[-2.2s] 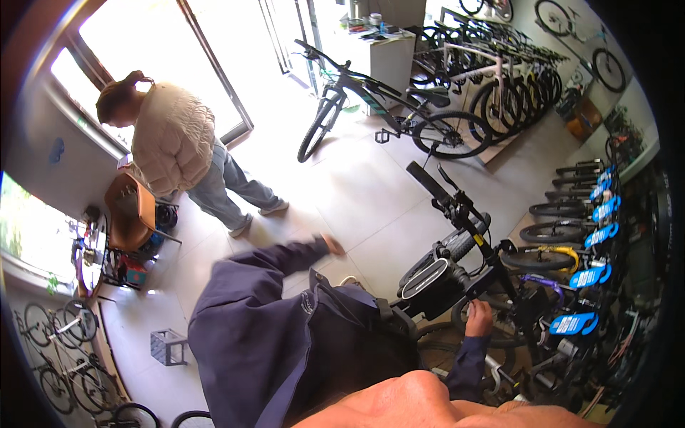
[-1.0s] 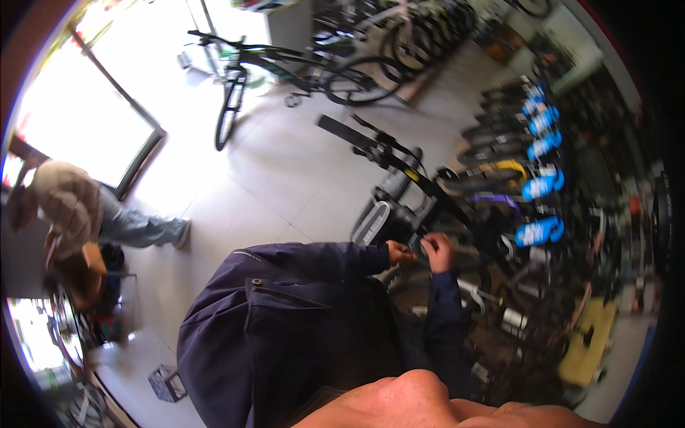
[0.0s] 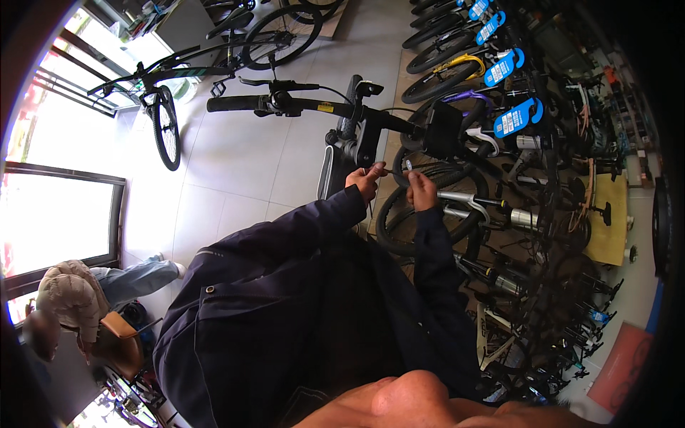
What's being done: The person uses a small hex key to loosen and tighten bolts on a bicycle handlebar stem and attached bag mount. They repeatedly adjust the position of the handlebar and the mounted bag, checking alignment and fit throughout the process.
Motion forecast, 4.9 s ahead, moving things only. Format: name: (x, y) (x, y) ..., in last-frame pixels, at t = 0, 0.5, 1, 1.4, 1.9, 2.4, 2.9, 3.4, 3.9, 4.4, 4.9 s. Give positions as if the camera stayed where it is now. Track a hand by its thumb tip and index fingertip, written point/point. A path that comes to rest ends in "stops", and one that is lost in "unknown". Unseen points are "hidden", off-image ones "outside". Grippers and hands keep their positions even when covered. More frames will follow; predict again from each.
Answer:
long hex key: (398, 174) (397, 174) (395, 174) (393, 174) (394, 173) (392, 173) (394, 172) (394, 167) (404, 171) (361, 190) (357, 190)
small silver hex key: (370, 205) (368, 208) (367, 206) (366, 206) (367, 206) (366, 205) (366, 205) (367, 203) (312, 169) (227, 121) hidden
left hand: (379, 162)/(384, 171) (379, 165)/(384, 167) (377, 162)/(383, 166) (377, 163)/(382, 170) (376, 162)/(379, 171) (373, 160)/(378, 168) (375, 160)/(378, 173) (376, 158)/(380, 170) (371, 174)/(378, 188) (242, 109)/(260, 110) (244, 90)/(249, 85)
right hand: (409, 177)/(405, 180) (417, 170)/(407, 174) (411, 179)/(409, 177) (407, 178)/(405, 176) (408, 179)/(413, 173) (407, 182)/(404, 181) (407, 186)/(413, 176) (416, 174)/(414, 166) (426, 174)/(426, 170) (370, 167)/(370, 167) (366, 168)/(367, 167)

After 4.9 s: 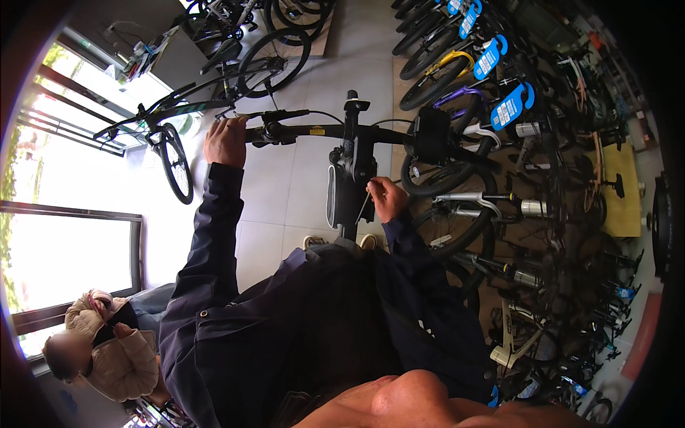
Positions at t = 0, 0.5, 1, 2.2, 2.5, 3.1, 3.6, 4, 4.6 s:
long hex key: (364, 205) (371, 199) (373, 194) (368, 212) (366, 204) (362, 207) (363, 199) (370, 183) (371, 189)
left hand: (241, 124)/(245, 118) (250, 122)/(247, 128) (249, 119)/(246, 125) (242, 123)/(240, 131) stops
right hand: (370, 183)/(371, 181) (371, 185)/(370, 185) (368, 203)/(364, 218) (373, 183)/(368, 189) (370, 182)/(366, 185) (369, 181)/(365, 185) (368, 180)/(365, 178) (354, 194)/(365, 192) (356, 204)/(363, 201)

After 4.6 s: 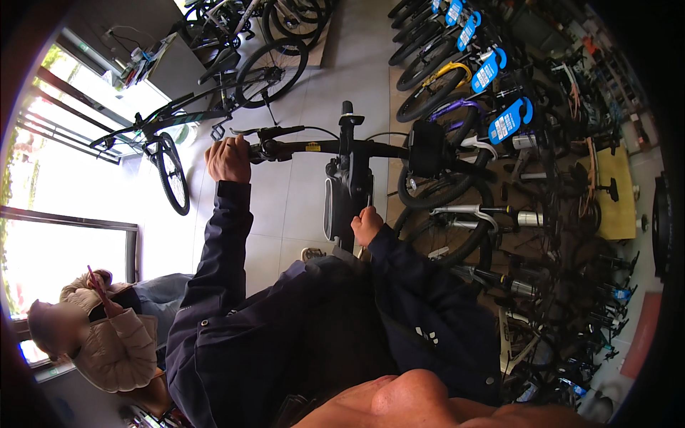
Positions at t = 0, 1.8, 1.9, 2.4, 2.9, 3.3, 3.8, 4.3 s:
long hex key: (369, 203) (363, 205) (365, 207) (365, 204) (360, 224) (367, 221) (366, 204) (362, 201)
right hand: (354, 218)/(361, 216) (350, 213)/(350, 215) (353, 218)/(353, 216) (352, 209)/(356, 208) (367, 191)/(361, 201) (365, 188)/(361, 200) (356, 211)/(351, 212) (353, 202)/(361, 197)

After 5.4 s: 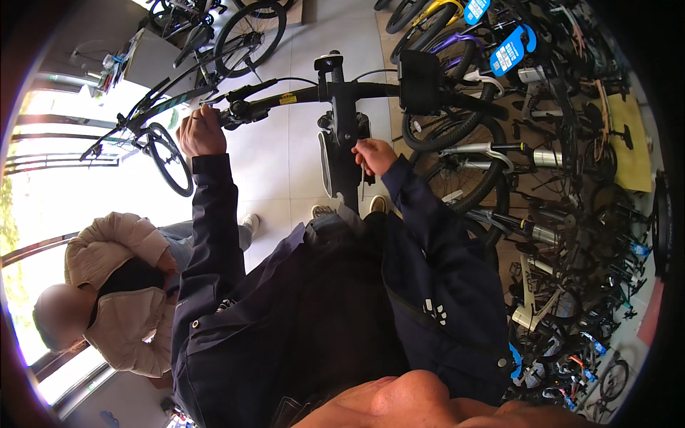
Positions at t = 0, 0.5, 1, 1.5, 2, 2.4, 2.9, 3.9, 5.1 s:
black bicycle with frame bag and phone mount: (345, 112) (347, 112) (344, 111) (344, 111) (344, 113) (342, 113) (343, 112) (343, 110) (329, 113)
long hex key: (362, 171) (363, 147) (366, 177) (367, 174) (363, 149) (364, 168) (379, 135) (376, 138) (369, 137)
right hand: (355, 144)/(355, 155) (348, 153)/(357, 147) (364, 142)/(360, 153) (360, 137)/(357, 150) (350, 165)/(355, 159) (383, 138)/(380, 135) (410, 130)/(404, 124) (419, 141)/(403, 132) (411, 130)/(408, 137)

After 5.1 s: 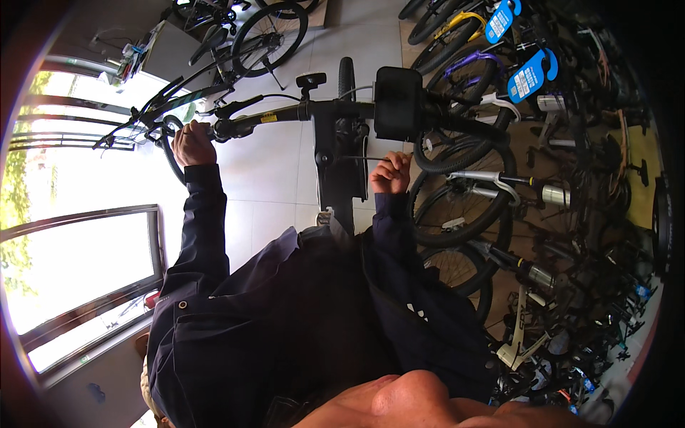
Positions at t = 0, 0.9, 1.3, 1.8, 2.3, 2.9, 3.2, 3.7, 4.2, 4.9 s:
black bicycle with frame bag and phone mount: (325, 132) (340, 127) stops
long hex key: (366, 158) (383, 162) (386, 154) (389, 155) (384, 152) (388, 158) (385, 153) stops
left hand: (196, 122)/(205, 128) (209, 115)/(208, 124) stops
right hand: (411, 154)/(406, 162) (404, 155)/(399, 158) (410, 157)/(406, 150) (416, 159)/(410, 150) (420, 147)/(407, 145) (417, 162)/(405, 155) (418, 157)/(408, 152) (412, 155)/(405, 153) (410, 157)/(404, 153) (390, 161)/(393, 154)

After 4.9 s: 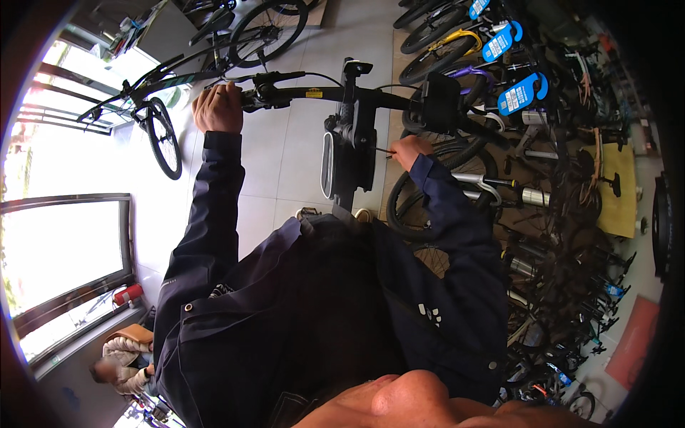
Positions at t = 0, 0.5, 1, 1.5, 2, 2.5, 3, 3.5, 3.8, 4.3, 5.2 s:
long hex key: (386, 151) (380, 153) (386, 141) (376, 160) (378, 158) (389, 161) (382, 177) (382, 174) (381, 174) (376, 172) (400, 164)
small silver hex key: hidden hidden (341, 202) (343, 199) (333, 163) (338, 169) (335, 185) (341, 195) (339, 193) (332, 191) (280, 176)
small stem bolt: hidden hidden hidden hidden hidden (365, 171) (359, 187) (359, 186) (356, 187) (358, 187) (381, 175)
left hand: (233, 84)/(229, 93) (231, 85)/(233, 88) (352, 157)/(354, 154) (352, 158)/(356, 156) (353, 162)/(354, 159) (361, 176)/(361, 167) (355, 194)/(355, 184) (352, 193)/(354, 183) (350, 194)/(352, 183) (347, 195)/(347, 183) (303, 173)/(308, 172)
right hand: (393, 156)/(396, 151) (381, 160)/(386, 154) (380, 150)/(389, 146) (370, 143)/(365, 146) (372, 143)/(370, 147) (374, 171)/(373, 168) (366, 191)/(367, 184) (364, 192)/(366, 184) (364, 191)/(366, 184) (362, 190)/(364, 183) (384, 173)/(381, 165)

